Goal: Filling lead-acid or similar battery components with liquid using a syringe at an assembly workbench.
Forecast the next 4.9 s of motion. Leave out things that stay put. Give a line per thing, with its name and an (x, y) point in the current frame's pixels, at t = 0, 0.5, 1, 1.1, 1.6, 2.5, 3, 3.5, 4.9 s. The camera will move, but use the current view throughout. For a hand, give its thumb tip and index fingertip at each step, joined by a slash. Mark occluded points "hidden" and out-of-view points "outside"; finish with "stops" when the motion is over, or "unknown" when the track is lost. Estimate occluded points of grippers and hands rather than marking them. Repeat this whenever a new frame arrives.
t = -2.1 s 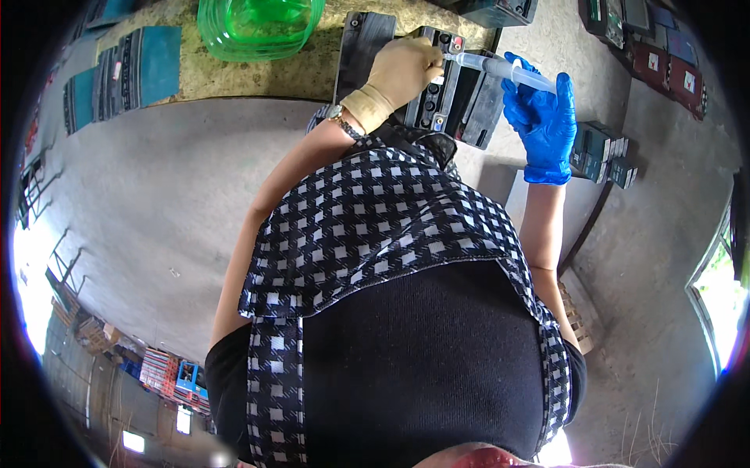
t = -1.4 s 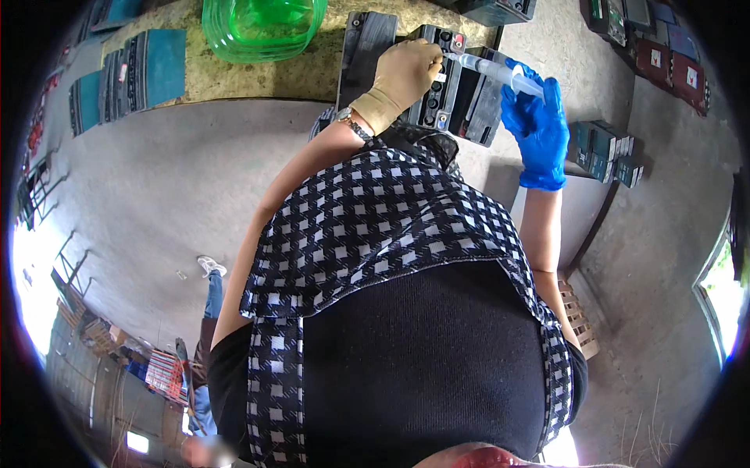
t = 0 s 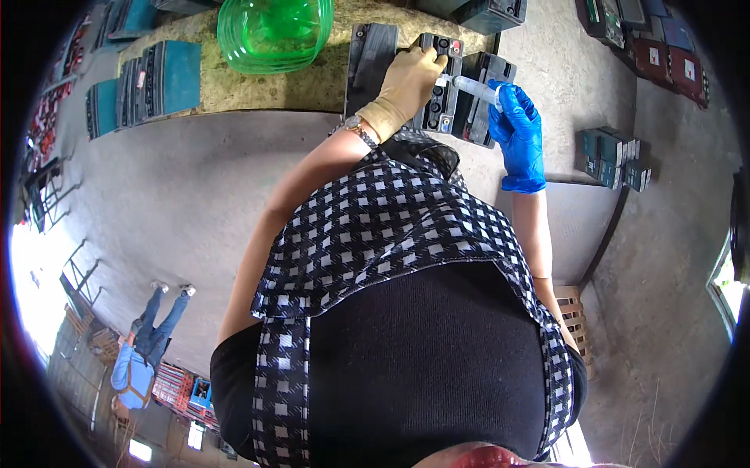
clear plastic syringe: (478, 90) (495, 68) (302, 42) (307, 43) (323, 41) (315, 34) (465, 34) (499, 124) (477, 85)
left hand: (427, 70)/(446, 58) (435, 87)/(445, 77) (301, 33)/(329, 23) (302, 35)/(323, 23) (337, 38)/(339, 33) (293, 29)/(318, 19) (402, 70)/(402, 66) (435, 83)/(432, 81) (425, 99)/(420, 98)
right hand: (505, 90)/(491, 83) (542, 79)/(516, 67) (299, 46)/(302, 37) (301, 49)/(305, 37) (317, 50)/(320, 33) (324, 13)/(297, 26) (553, 32)/(455, 22) (572, 135)/(505, 113) (544, 77)/(486, 75)

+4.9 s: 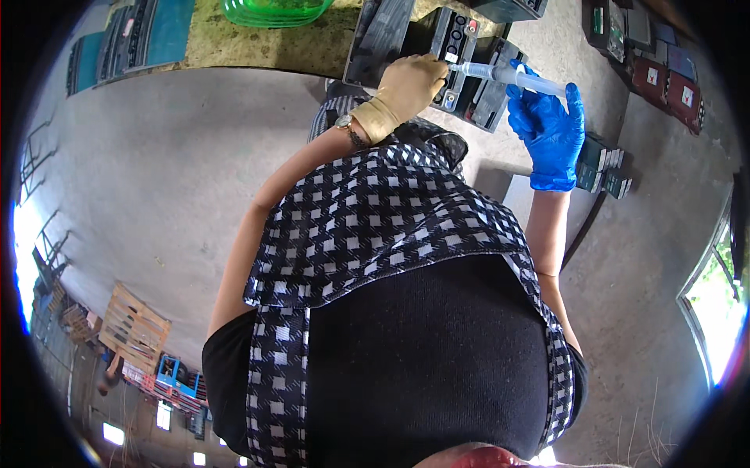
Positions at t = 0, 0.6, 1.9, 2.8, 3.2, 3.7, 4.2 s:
clear plastic syringe: (506, 76) (495, 98) (478, 108) (457, 100) (483, 93) (484, 87) (501, 95)
dark plastic battery cover strip: (384, 37) (384, 37) (384, 37) (384, 37) (384, 37) (372, 16) (438, 38)
left hand: (444, 80)/(438, 77) (440, 73)/(435, 71) (433, 70)/(434, 68) (406, 80)/(429, 66) (400, 87)/(410, 74) (364, 29)/(346, 11) (436, 58)/(424, 25)
right hand: (576, 85)/(516, 69) (555, 108)/(505, 90) (516, 118)/(493, 104) (476, 108)/(467, 102) (507, 106)/(496, 96) (511, 102)/(499, 93) (525, 113)/(514, 101)

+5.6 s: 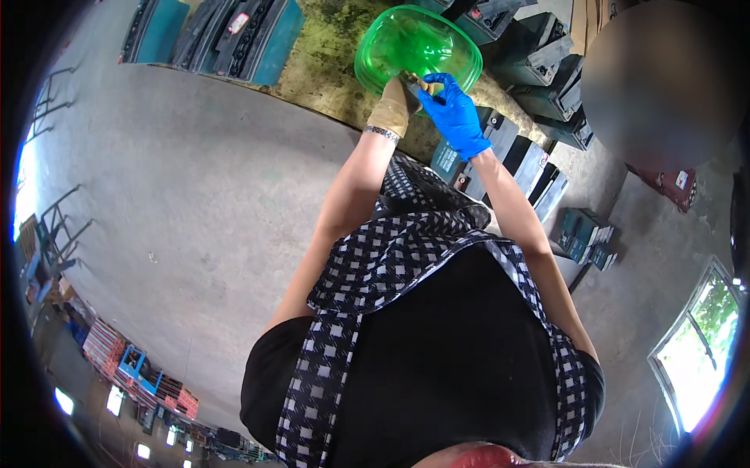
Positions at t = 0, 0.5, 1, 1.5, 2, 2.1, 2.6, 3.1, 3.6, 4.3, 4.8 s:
clear plastic syringe: (416, 84) (423, 94) (435, 96) (583, 186) (582, 236) (580, 237) (571, 225) (559, 208) (563, 189) (558, 180) (550, 198)
dark plastic battery cover strip: (551, 197) (551, 197) (551, 197) (551, 197) (541, 196) (540, 191) (480, 147) stops
left hand: (406, 69)/(414, 71) (421, 80)/(426, 76) (411, 73)/(433, 79) (524, 173)/(527, 149) (529, 153)/(531, 146) (526, 139)/(528, 135) (522, 145)/(521, 139) (527, 157)/(525, 151) (509, 180)/(505, 174) (503, 176)/(500, 172) (504, 174)/(500, 171)
right hand: (419, 94)/(427, 82) (437, 110)/(445, 97) (471, 106)/(427, 81) (620, 231)/(581, 170) (603, 276)/(582, 224) (603, 277)/(581, 223) (598, 261)/(568, 212) (595, 232)/(554, 193) (609, 220)/(565, 181) (601, 201)/(564, 174) (588, 218)/(552, 189)

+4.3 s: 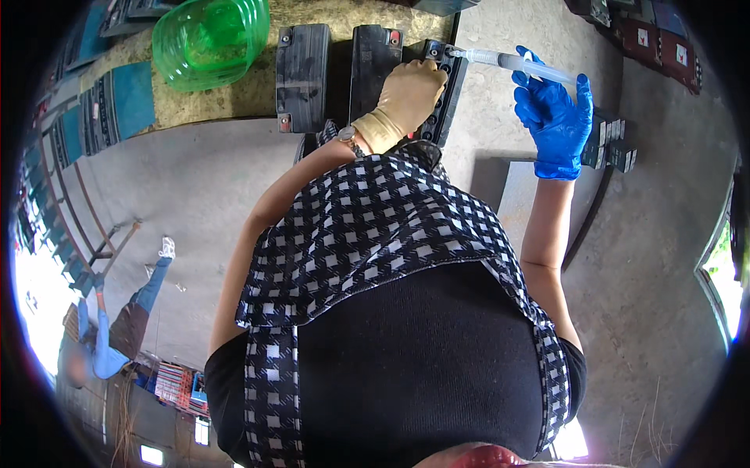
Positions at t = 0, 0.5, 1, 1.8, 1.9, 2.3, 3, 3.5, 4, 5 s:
clear plastic syringe: (511, 62) (506, 90) (499, 79) (497, 106) (494, 104) (485, 102) (473, 101) (518, 54) (271, 50) (325, 45)
left hand: (442, 86)/(437, 84) (442, 84)/(436, 82) (439, 83)/(437, 82) (437, 72)/(433, 73) (436, 72)/(434, 73) (431, 56)/(446, 42) (417, 83)/(438, 71) (448, 100)/(458, 74) (269, 37)/(292, 20) (322, 27)/(325, 24)
right hand: (589, 75)/(518, 52) (575, 103)/(508, 79) (558, 83)/(511, 71) (540, 115)/(515, 103) (535, 113)/(509, 101) (521, 108)/(494, 95) (499, 110)/(487, 104) (569, 80)/(542, 58) (268, 58)/(268, 47) (313, 58)/(310, 38)

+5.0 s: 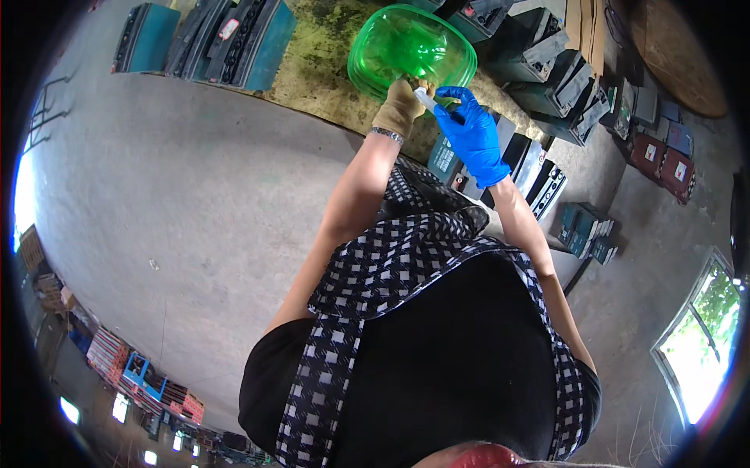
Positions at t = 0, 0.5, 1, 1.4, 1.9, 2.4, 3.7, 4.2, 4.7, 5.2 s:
clear plastic syringe: (423, 97) (423, 88) (511, 94) (560, 218) (545, 212) (548, 202) (547, 203) (538, 205) (538, 192) (533, 193)
left hand: (411, 77)/(416, 75) (392, 67)/(417, 69) (418, 80)/(422, 79) (503, 170)/(502, 166) (500, 164)/(498, 160) (501, 164)/(501, 160) (494, 170)/(492, 167) (493, 168)/(493, 165) (489, 183)/(486, 180) (489, 180)/(487, 175)
right hand: (436, 111)/(440, 96) (449, 99)/(435, 76) (567, 99)/(505, 81) (601, 248)/(557, 201) (586, 233)/(536, 197) (598, 227)/(543, 189) (593, 223)/(549, 194) (574, 223)/(538, 196) (578, 201)/(545, 186) (567, 203)/(542, 189)

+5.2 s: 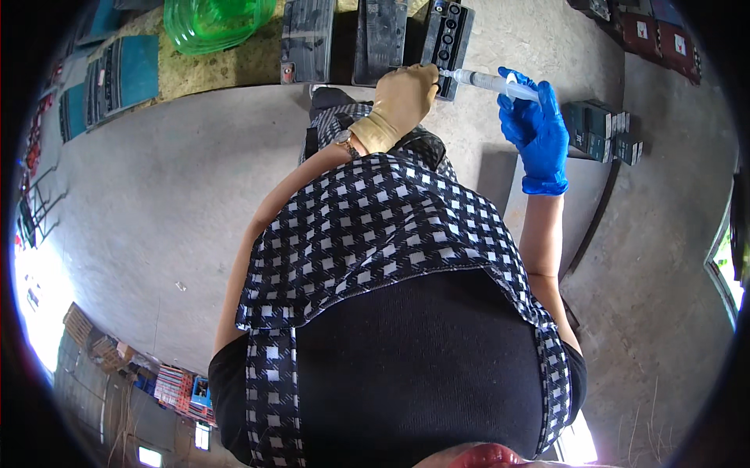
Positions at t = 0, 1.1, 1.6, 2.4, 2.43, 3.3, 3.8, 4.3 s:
clear plastic syringe: (492, 83) (473, 109) (500, 120) (550, 109) (550, 108) (554, 90) (554, 92) (546, 118)
dark plastic battery cover strip: (380, 33) (380, 33) hidden hidden hidden (289, 26) (276, 27) (429, 52)
left hand: (436, 86)/(432, 81) (417, 84)/(439, 66) (407, 108)/(427, 89) (346, 33)/(323, 21) (343, 30)/(320, 21) (277, 29)/(284, 9) (273, 28)/(268, 8) (434, 80)/(430, 35)
right hand: (544, 86)/(505, 76) (502, 118)/(486, 112) (525, 138)/(512, 127) (579, 133)/(564, 113) (579, 130)/(565, 111) (590, 116)/(572, 94) (586, 117)/(571, 96) (572, 139)/(558, 122)

